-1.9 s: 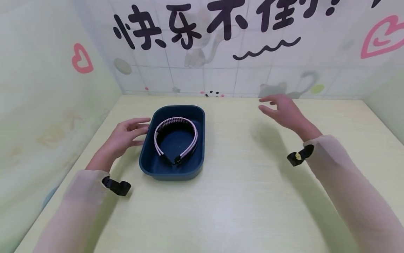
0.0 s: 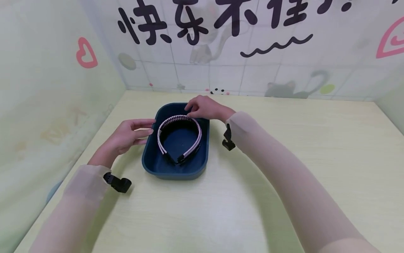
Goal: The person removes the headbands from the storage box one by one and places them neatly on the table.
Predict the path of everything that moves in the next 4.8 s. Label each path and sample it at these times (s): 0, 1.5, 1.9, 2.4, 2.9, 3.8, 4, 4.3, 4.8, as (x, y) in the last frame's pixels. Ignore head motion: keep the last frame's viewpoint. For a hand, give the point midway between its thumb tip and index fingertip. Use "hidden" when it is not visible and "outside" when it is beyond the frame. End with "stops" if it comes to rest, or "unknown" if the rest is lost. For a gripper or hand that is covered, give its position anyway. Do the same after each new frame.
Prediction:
pink toothed headband: (180, 137) (180, 136) (181, 132) (183, 128) (194, 116) (227, 105) (229, 106) (230, 109) (231, 115)
right hand: (180, 114) (180, 117) (180, 113) (182, 106) (192, 94) (227, 86) (228, 88) (228, 93) (230, 99)

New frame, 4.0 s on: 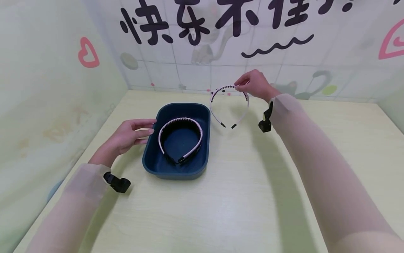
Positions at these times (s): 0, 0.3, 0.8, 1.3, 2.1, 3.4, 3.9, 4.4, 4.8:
pink toothed headband: (230, 106) (231, 110) (232, 116) (231, 118) stops
right hand: (229, 88) (229, 93) (231, 100) (229, 104) (229, 106) (212, 97) (192, 106) (177, 111) (172, 114)

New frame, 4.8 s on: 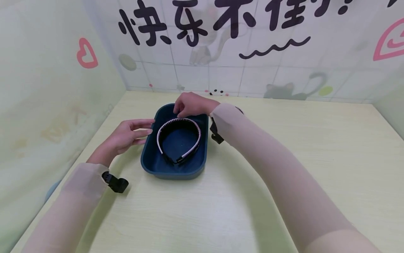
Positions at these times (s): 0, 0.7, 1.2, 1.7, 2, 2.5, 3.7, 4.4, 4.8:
pink toothed headband: (179, 139) (179, 139) (179, 139) (179, 137) (181, 134) (183, 128) (218, 115) (234, 117) (242, 119)
right hand: (170, 115) (173, 120) (173, 119) (173, 115) (173, 112) (176, 103) (211, 91) (226, 94) (234, 97)

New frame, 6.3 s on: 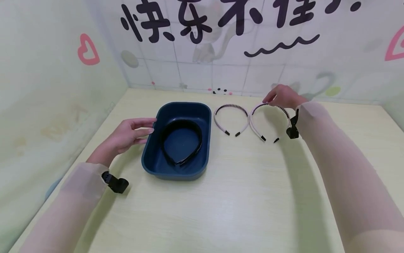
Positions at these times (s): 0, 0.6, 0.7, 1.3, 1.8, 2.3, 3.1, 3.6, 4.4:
right hand: (260, 103) (259, 106) (259, 107) (257, 108) (251, 100) (226, 100) (189, 108) (178, 110) (171, 120)

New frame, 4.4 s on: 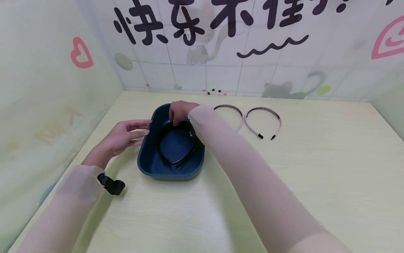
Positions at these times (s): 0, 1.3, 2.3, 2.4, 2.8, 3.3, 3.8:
black toothed headband: (177, 143) (178, 140) (177, 135) (177, 133) (177, 127) (187, 120) (212, 115)
right hand: (166, 122) (168, 119) (162, 111) (162, 110) (164, 104) (173, 95) (200, 90)

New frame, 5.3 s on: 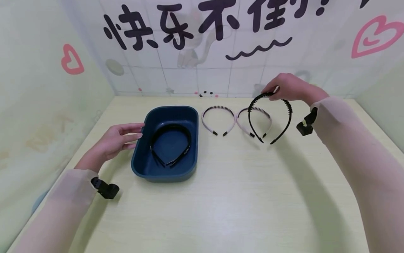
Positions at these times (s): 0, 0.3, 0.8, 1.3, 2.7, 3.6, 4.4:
black toothed headband: (270, 118) (278, 118) (287, 120) (291, 122) (288, 125) stops
right hand: (259, 97) (267, 97) (274, 100) (277, 104) (275, 111) (276, 105) (238, 102)

